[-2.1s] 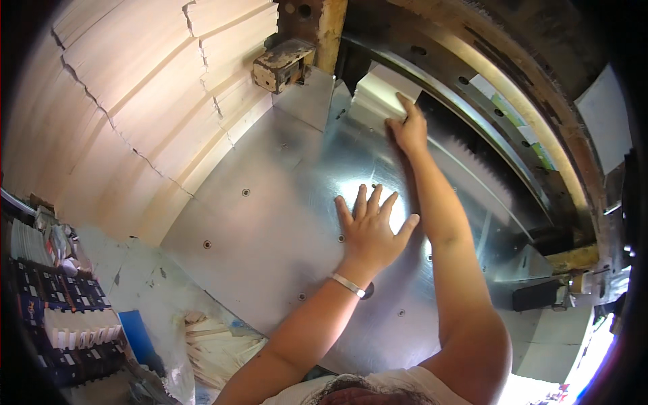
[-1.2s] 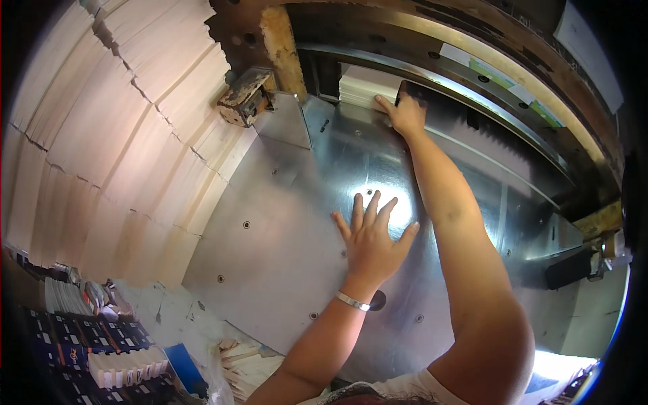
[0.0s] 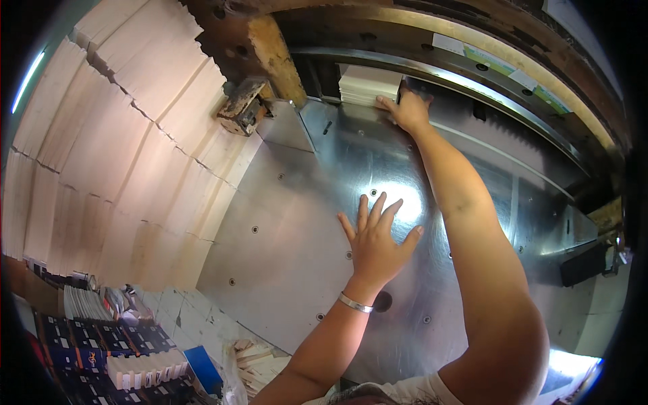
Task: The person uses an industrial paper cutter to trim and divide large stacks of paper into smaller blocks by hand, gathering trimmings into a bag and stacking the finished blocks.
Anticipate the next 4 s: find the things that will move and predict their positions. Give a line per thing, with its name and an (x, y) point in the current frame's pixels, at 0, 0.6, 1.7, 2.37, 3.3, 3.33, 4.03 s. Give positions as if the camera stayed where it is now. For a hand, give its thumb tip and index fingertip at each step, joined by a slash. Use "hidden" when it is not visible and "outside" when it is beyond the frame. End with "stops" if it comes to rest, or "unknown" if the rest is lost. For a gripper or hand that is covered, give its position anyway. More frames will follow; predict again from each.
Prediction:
stack of cream paper blocks: hidden hidden (28, 187) (41, 150) (287, 364) (321, 361) (449, 348)
left hand: (416, 230)/(399, 205) (424, 223)/(405, 196) (319, 224)/(296, 181) (52, 178)/(26, 138) outside/(179, 390) outside/(215, 384) (409, 378)/(408, 336)
right hand: (377, 100)/(398, 86) (387, 112)/(422, 82) (417, 286)/(440, 240) (413, 288)/(432, 246) (447, 290)/(436, 246) (461, 296)/(442, 254) (469, 372)/(494, 335)

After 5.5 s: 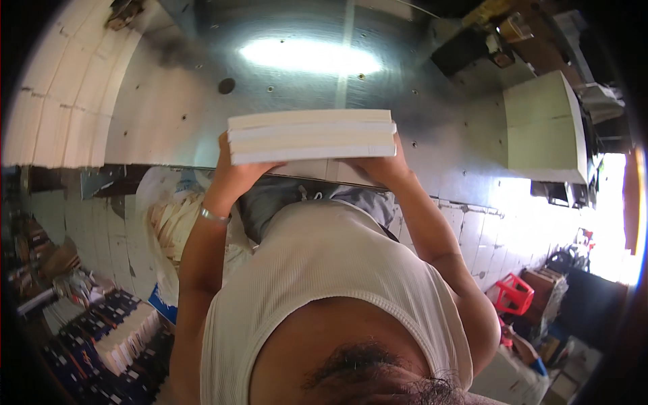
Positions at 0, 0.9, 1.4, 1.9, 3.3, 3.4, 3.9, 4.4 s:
stack of cream paper blocks: (311, 137) (326, 172) (349, 170) (357, 168) (369, 154) (374, 155) (365, 153) (370, 131)
left hand: (281, 157)/(274, 139) (286, 175)/(287, 152) (313, 168)/(311, 146) (321, 168)/(321, 136) (320, 168)/(321, 130) (322, 169)/(325, 130) (310, 162)/(312, 127) (313, 136)/(310, 84)
right hand: (347, 153)/(349, 130) (369, 185)/(373, 163) (370, 191)/(376, 173) (370, 197)/(379, 177) (415, 202)/(439, 158) (418, 202)/(442, 159) (416, 198)/(440, 163) (429, 176)/(462, 138)

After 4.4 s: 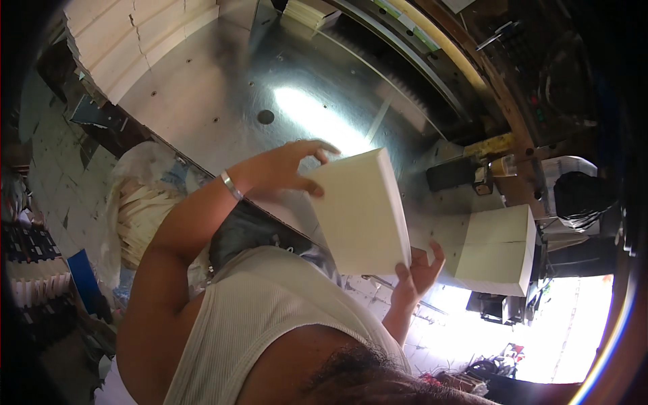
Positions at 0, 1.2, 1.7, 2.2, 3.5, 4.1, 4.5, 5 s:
stack of cream paper blocks: (362, 213) (354, 198) (352, 194) (351, 126) (332, 25) (337, 28) stops
left hand: (319, 197)/(335, 155) (333, 179)/(324, 133) (335, 174)/(327, 128) (339, 83)/(323, 59) (335, 79)/(320, 67) (330, 78)/(318, 68) stops
right hand: (395, 263)/(430, 240) (396, 244)/(404, 236) (354, 247)/(370, 231) (350, 177)/(366, 163) (343, 47)/(358, 34) (346, 40)/(364, 46) (340, 43)/(360, 43) (339, 48)/(359, 44)

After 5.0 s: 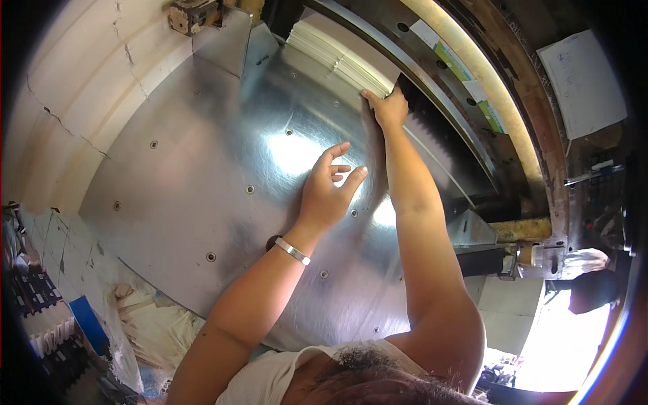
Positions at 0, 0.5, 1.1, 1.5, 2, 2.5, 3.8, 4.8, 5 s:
left hand: (362, 171)/(346, 148) (362, 171)/(347, 148) (369, 175)/(352, 148) (366, 162)/(355, 142) (365, 185)/(357, 148) unknown
right hand: (362, 90)/(386, 83) (367, 83)/(388, 82) (363, 100)/(408, 97) (334, 248)/(362, 206) (323, 237)/(352, 196) (320, 238)/(347, 198) (320, 234)/(348, 196) (335, 229)/(350, 194) (437, 261)/(363, 230)

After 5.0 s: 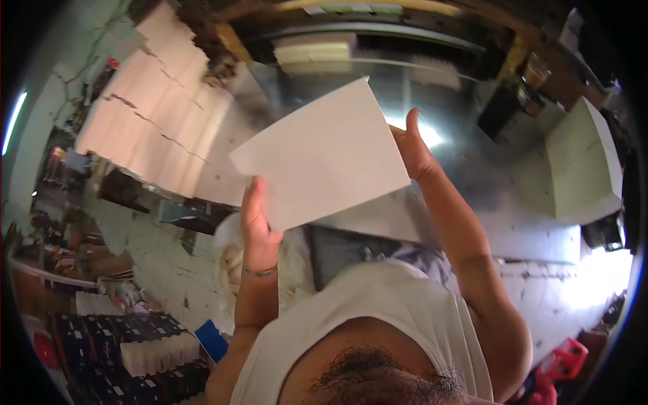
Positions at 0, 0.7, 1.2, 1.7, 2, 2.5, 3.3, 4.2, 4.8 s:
stack of cream paper blocks: (322, 154) (401, 189) (405, 214) (405, 206) (407, 212) (406, 217) (404, 217) (389, 221) (389, 215)
left hand: (250, 180)/(263, 160) (365, 212)/(354, 171) (369, 222)/(366, 196) (372, 232)/(371, 204) (371, 232)/(371, 201) (332, 206)/(333, 191) (340, 207)/(329, 208) (289, 218)/(278, 193) (369, 229)/(369, 193)
right hand: (411, 107)/(361, 121) (425, 218)/(433, 189) (429, 217)/(433, 202) (420, 237)/(425, 218) (420, 238)/(427, 218) (422, 239)/(428, 220) (419, 244)/(425, 223) (419, 243)/(427, 219) (414, 240)/(429, 209)

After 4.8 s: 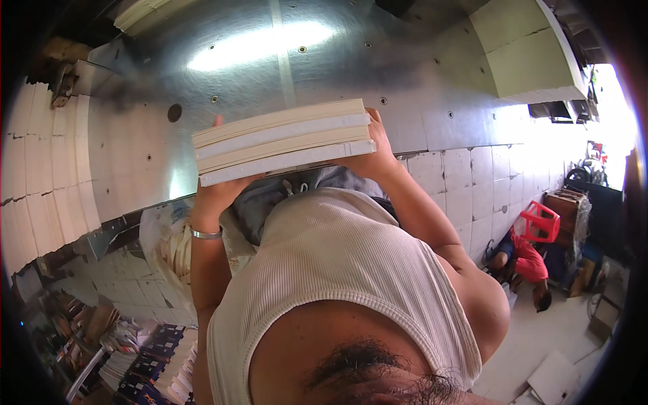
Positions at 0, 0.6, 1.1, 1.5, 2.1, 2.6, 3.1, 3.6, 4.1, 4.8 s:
stack of cream paper blocks: (283, 140) (293, 127) (303, 132) (309, 133) (295, 139) (292, 143) (298, 139) (295, 121) (311, 101) (308, 103)
left hand: (266, 169)/(246, 129) (269, 169)/(252, 145) (273, 168)/(253, 141) (272, 168)/(252, 140) (271, 176)/(259, 154) (259, 173)/(238, 148) (259, 173)/(241, 147) (237, 156)/(216, 123) (259, 84)/(232, 54) (258, 82)/(228, 59)
right hand: (325, 157)/(330, 116) (328, 159)/(329, 125) (334, 153)/(334, 127) (337, 152)/(339, 130) (352, 157)/(361, 101) (359, 157)/(359, 106) (365, 153)/(368, 91) (369, 134)/(394, 64) (377, 105)/(382, 90) (381, 121)/(397, 84)

